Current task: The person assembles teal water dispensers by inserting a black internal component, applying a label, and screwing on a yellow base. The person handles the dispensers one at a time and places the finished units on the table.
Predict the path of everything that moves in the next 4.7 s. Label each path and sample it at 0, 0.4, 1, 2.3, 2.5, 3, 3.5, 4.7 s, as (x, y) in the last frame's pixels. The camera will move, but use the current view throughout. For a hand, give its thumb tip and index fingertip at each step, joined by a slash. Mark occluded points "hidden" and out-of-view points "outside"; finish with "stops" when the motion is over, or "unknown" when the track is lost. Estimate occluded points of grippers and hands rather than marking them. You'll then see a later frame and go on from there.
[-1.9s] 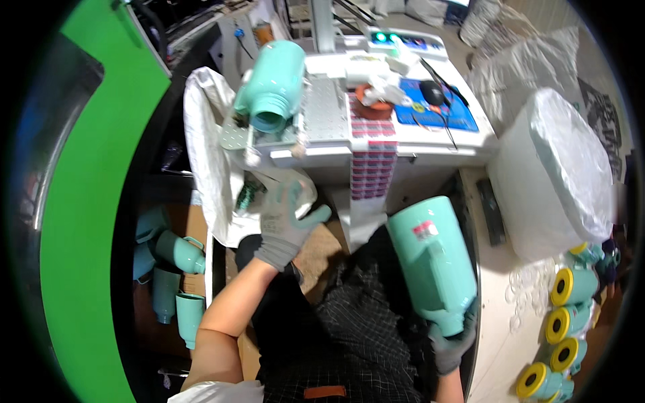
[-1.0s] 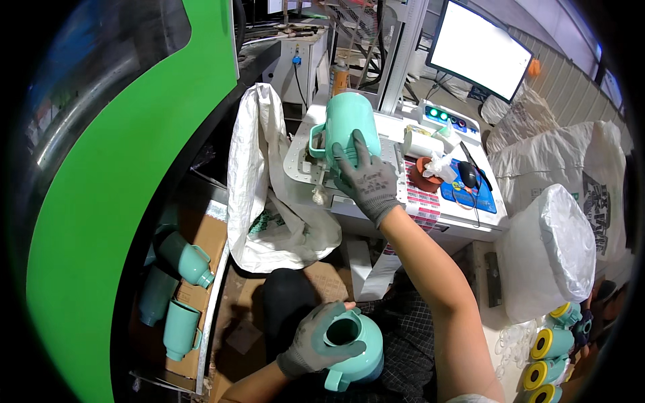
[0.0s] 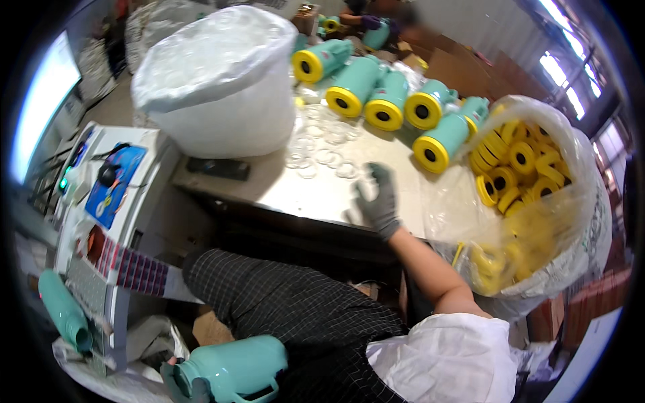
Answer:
teal dispenser jug: (232, 370) (235, 355) (238, 355) (208, 349) (204, 359) (215, 336) hidden (325, 59)
round yellow base with black center: hidden hidden (512, 252) (166, 316) (170, 331) (223, 264) hidden (307, 76)
left hand: (199, 380)/(171, 361) (188, 349)/(168, 329) (184, 351)/(175, 333) (217, 380)/(207, 370) (220, 375)/(210, 367) (219, 394)/(190, 384) (244, 343)/(191, 339) outside
right hand: (352, 189)/(365, 169) (434, 200)/(443, 202) (500, 269)/(504, 261) (227, 308)/(198, 282) (239, 317)/(208, 292) (250, 254)/(246, 264) (333, 103)/(332, 94) (231, 264)/(221, 249)

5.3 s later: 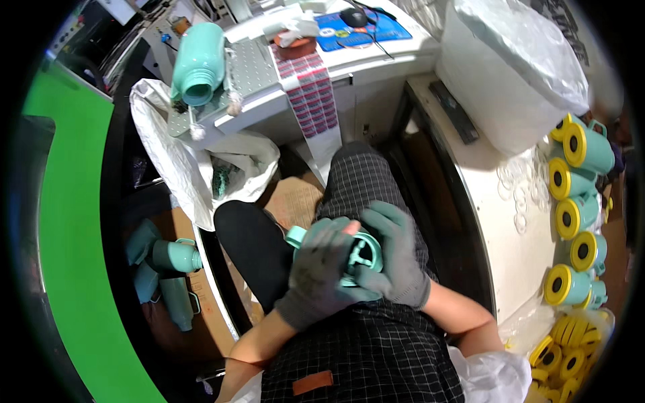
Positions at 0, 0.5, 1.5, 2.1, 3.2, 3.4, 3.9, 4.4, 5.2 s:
teal dispenser jug: (348, 257) (317, 270) (313, 253) (342, 236) (311, 235) (312, 258) (318, 262) (369, 265) (389, 178)
translucent white ring: hidden hidden hidden (482, 209) (331, 226) (332, 232) (334, 249) hidden hidden
left hand: (368, 282)/(348, 223) (372, 292)/(393, 230) (309, 279)/(319, 225) (357, 264)/(345, 191) (322, 251)/(320, 227) (314, 234)/(312, 223) (322, 233)/(324, 221) (373, 253)/(370, 217) (304, 115)/(300, 110)
right hand: (361, 269)/(368, 226) (384, 285)/(382, 271) (414, 197)/(414, 194) (477, 196)/(479, 195) (323, 275)/(329, 255) (321, 270)/(332, 257) (325, 276)/(336, 259) (423, 259)/(414, 241) (398, 252)/(437, 209)

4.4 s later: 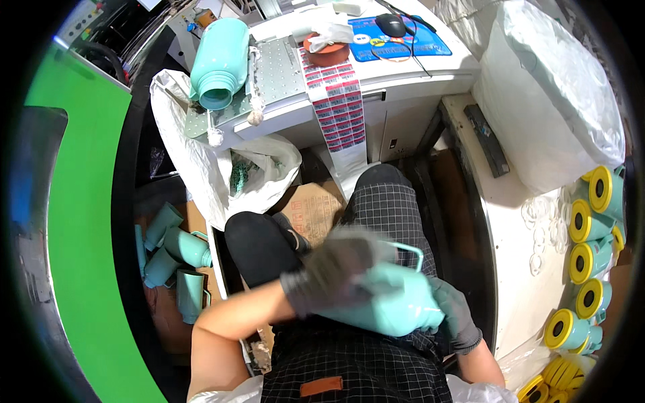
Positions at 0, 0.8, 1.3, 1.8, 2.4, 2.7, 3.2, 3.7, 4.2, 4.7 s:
teal dispenser jug: (220, 61) (220, 61) (220, 61) (220, 61) (292, 286) (270, 286) (300, 281) (311, 262) (287, 245) (314, 235)
teal dispenser jug: (381, 297) (414, 209) (407, 215) (431, 168) (215, 63) (217, 64) (221, 60) stops
round yellow base with black center: hidden hidden hidden hidden hidden hidden hidden (540, 399) (558, 351) (434, 259)
small red and white label: hidden (333, 130) (373, 187) (417, 119) hidden hidden hidden (322, 304) (308, 282) (304, 218)
left hand: (387, 289)/(390, 253) (332, 131)/(328, 125) (370, 190)/(362, 191) (225, 116)/(219, 81) (316, 290)/(288, 231) (299, 285)/(267, 231) (268, 264)/(256, 220) (287, 220)/(284, 190) (255, 193)/(254, 170) (241, 244)/(253, 232)
right hand: (435, 295)/(429, 273) (412, 285)/(458, 249) (405, 287)/(436, 261) (448, 246)/(493, 204) (245, 103)/(209, 79) (227, 98)/(206, 86) (321, 201)/(317, 164) (543, 378)/(544, 385) (536, 355)/(549, 363) (413, 276)/(429, 257)

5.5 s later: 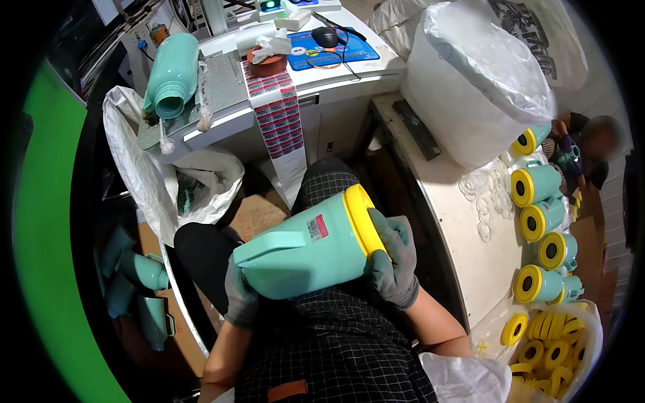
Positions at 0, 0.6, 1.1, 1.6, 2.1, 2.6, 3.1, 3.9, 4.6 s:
teal dispenser jug: (302, 252) (371, 240) (570, 166) (563, 158) (556, 150) stops
teal dispenser jug: (143, 270) (143, 270) (143, 270) (143, 270) (143, 270) (143, 270) (143, 270) (141, 267) (306, 254)
round yellow base with black center: (365, 222) (421, 210) (550, 166) (549, 159) (548, 152) stops
small red and white label: (317, 228) (411, 259) (565, 162) hidden hidden hidden hidden hidden hidden
thin yellow plastic sprue: (483, 347) (483, 347) (483, 347) (483, 347) (551, 295) hidden hidden hidden hidden
left hand: (241, 258)/(251, 248) (305, 265)/(285, 222) (369, 262)/(383, 212) (314, 252)/(322, 225) (333, 269)/(327, 239) (310, 275)/(298, 254) (205, 272)/(182, 267) (167, 277)/(162, 264) (343, 272)/(310, 218)
right hand: (370, 254)/(372, 215) (424, 218)/(406, 222) (558, 176)/(554, 169) (497, 332)/(501, 337) (545, 271)/(558, 269) unknown

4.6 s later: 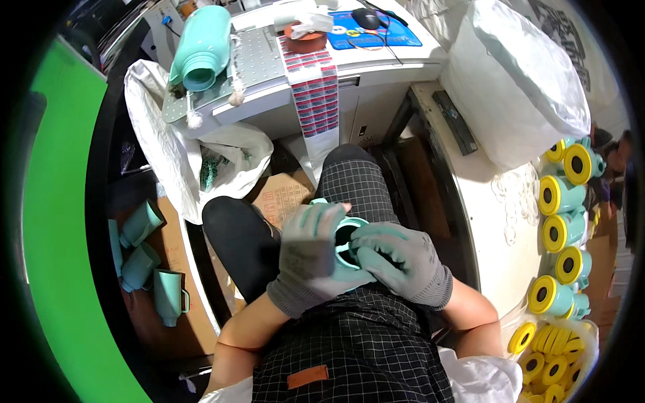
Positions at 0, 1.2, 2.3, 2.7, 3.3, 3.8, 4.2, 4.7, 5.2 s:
teal dispenser jug: (345, 247) (300, 268) (333, 254) (347, 257) (323, 251) (313, 258) (344, 259) (413, 187) (404, 186)
translucent white ring: hidden hidden (502, 240) (359, 211) (328, 244) (313, 262) hidden hidden hidden
left hand: (374, 266)/(348, 207) (365, 288)/(355, 232) (335, 257)/(331, 206) (355, 268)/(369, 225) (321, 243)/(322, 223) (304, 250)/(304, 236) (327, 237)/(327, 206) (334, 84)/(324, 68) (322, 76)/(315, 69)
right hand: (364, 259)/(361, 246) (431, 209)/(451, 165) (503, 245)/(508, 239) (366, 246)/(364, 230) (318, 277)/(326, 252) (312, 280)/(328, 265) (357, 283)/(375, 265) (440, 259)/(460, 224) (403, 262)/(449, 220)

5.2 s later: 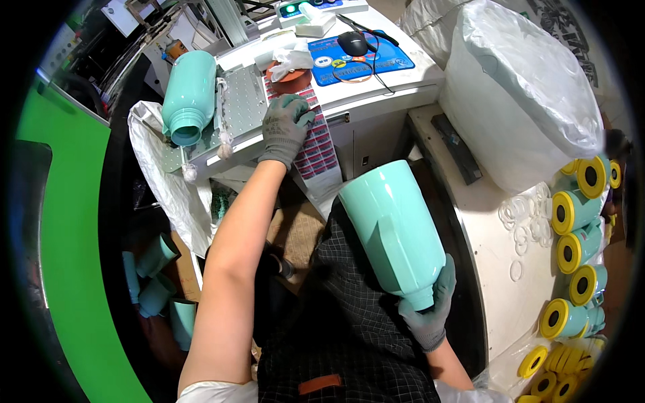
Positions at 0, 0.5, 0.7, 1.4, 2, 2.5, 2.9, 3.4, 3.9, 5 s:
teal dispenser jug: (188, 96) (188, 96) (188, 96) (186, 100) (268, 301) (271, 303) (295, 299) (299, 277) (341, 262) (369, 295)
teal dispenser jug: (394, 232) (388, 238) (384, 239) (353, 142) (178, 104) (189, 88) (194, 93) stops
round yellow base with black center: (532, 361) (532, 361) (532, 361) (532, 361) (532, 361) (532, 361) (532, 361) (532, 359) (500, 272) (436, 260)
small red and white label: hidden (353, 217) (350, 218) (317, 103) hidden hidden hidden hidden hidden hidden
left hand: (311, 115)/(303, 107) (347, 219)/(348, 215) (347, 219)/(343, 221) (195, 142)/(204, 117) (290, 300)/(262, 256) (291, 302)/(266, 260) (252, 282)/(244, 246) (269, 250)/(266, 220) (261, 247)/(276, 236) (297, 312)/(291, 284)
right hand: (397, 304)/(446, 261) (387, 305)/(428, 276) (386, 305)/(422, 279) (384, 223)/(436, 172) (202, 136)/(177, 119) (210, 124)/(183, 106) (311, 223)/(316, 181) (522, 355)/(534, 358) (493, 276)/(509, 257) (447, 274)/(429, 271)

